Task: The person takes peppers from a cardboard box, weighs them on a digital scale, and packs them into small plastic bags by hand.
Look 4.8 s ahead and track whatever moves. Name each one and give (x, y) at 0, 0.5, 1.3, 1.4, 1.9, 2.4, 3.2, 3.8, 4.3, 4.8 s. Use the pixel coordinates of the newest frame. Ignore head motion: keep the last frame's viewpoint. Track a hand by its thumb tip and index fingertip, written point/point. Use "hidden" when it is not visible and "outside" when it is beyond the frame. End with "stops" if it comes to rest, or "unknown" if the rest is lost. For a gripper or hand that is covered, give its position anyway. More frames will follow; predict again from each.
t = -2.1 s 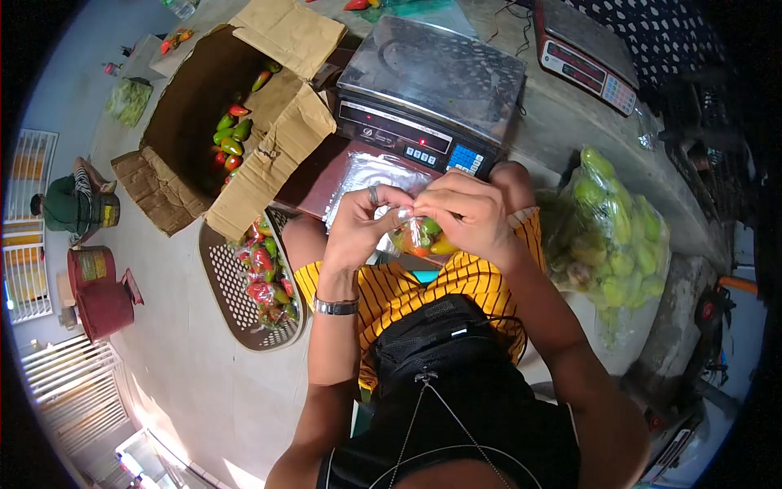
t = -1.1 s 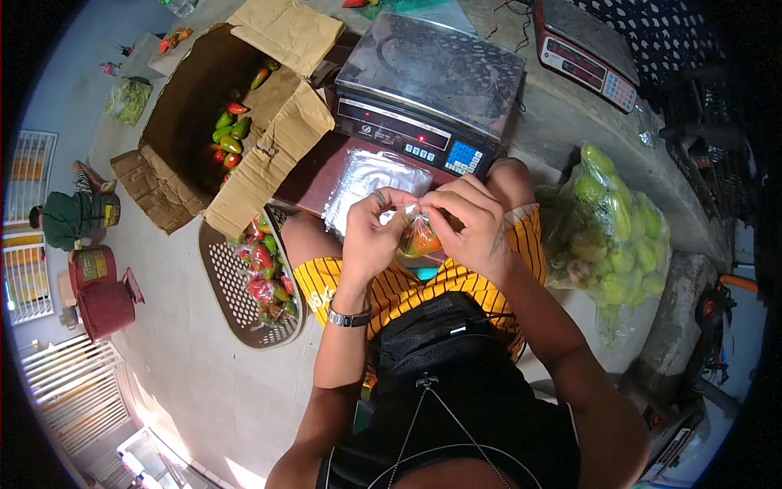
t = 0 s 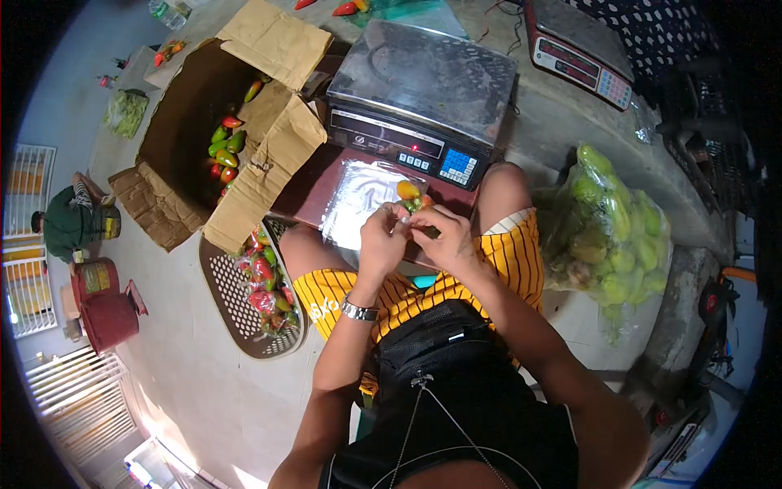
small clear bag of peppers: (412, 199) (408, 201) (407, 206) (407, 205) (407, 206) (409, 205) (404, 205) (409, 215) (409, 213) (317, 265)
left hand: (404, 220)/(404, 217) (402, 220)/(402, 221) (396, 226)/(401, 223) (396, 226)/(402, 223) (395, 226)/(399, 224) (401, 226)/(402, 223) (409, 224)/(405, 209) (408, 225)/(406, 217) (409, 230)/(405, 221) (285, 259)/(289, 251)
right hand: (414, 229)/(416, 217) (413, 224)/(413, 214) (410, 227)/(413, 220) (411, 225)/(413, 219) (411, 226)/(410, 217) (413, 225)/(415, 218) (409, 223)/(416, 214) (414, 219)/(417, 209) (412, 223)/(408, 221) (357, 209)/(358, 200)

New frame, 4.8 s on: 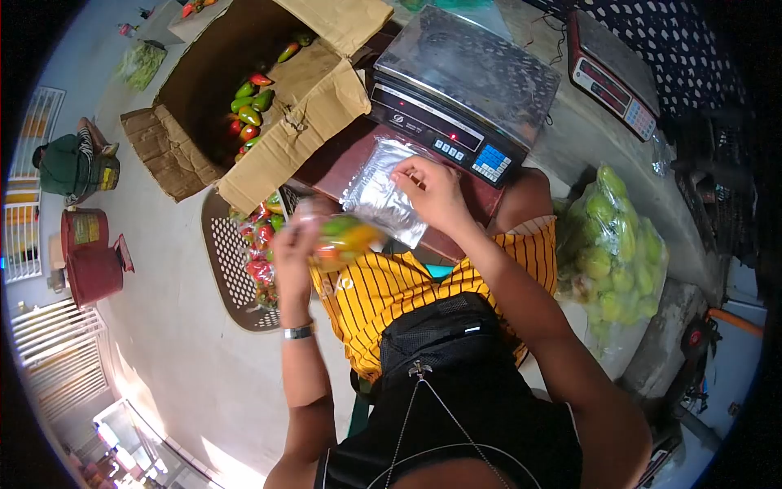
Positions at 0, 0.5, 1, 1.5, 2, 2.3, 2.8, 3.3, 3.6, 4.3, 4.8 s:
small clear bag of peppers: (342, 238) (272, 259) (276, 266) stops
empty clear plastic bag: hidden (395, 189) (444, 187) (471, 223) (495, 221) (555, 207) (487, 223) (478, 201) (477, 215) (463, 215) (455, 224)
stack of clear plastic bags: (384, 192) (384, 192) (384, 192) (395, 183) (383, 180) (382, 180) (420, 170) stops
left hand: (309, 226)/(313, 219) (251, 251)/(250, 255) (431, 210)/(428, 202) (441, 213)/(431, 202) (424, 201)/(416, 192) (423, 198)/(415, 190) (496, 230)/(492, 173) (434, 202)/(404, 144) (473, 203)/(471, 169) (435, 178)/(432, 190) (438, 201)/(433, 203)
right hand: (395, 186)/(396, 177) (410, 188)/(411, 183) (460, 213)/(465, 201) (496, 229)/(495, 232) (530, 234)/(528, 240) (634, 208)/(631, 210) (503, 214)/(500, 205) (513, 183)/(510, 177) (505, 186)/(502, 177) (478, 178)/(481, 175) (470, 171)/(475, 168)

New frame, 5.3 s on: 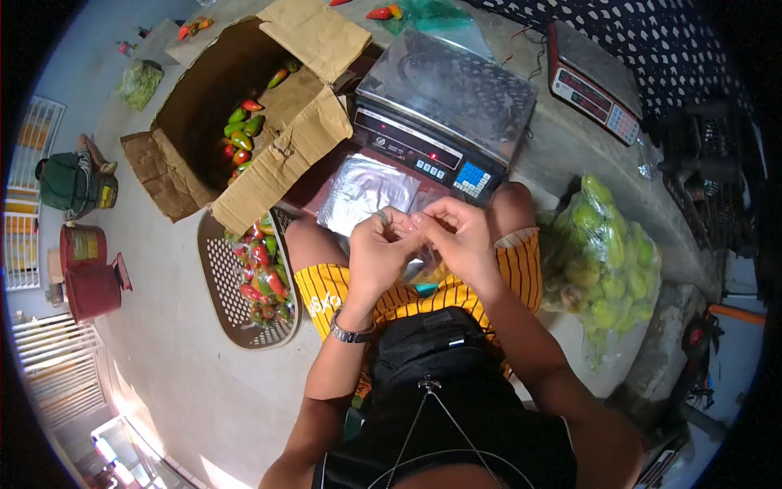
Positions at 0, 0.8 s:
left hand: (423, 230)/(410, 231) (402, 236)/(388, 247)
right hand: (415, 219)/(419, 219) (419, 238)/(436, 245)

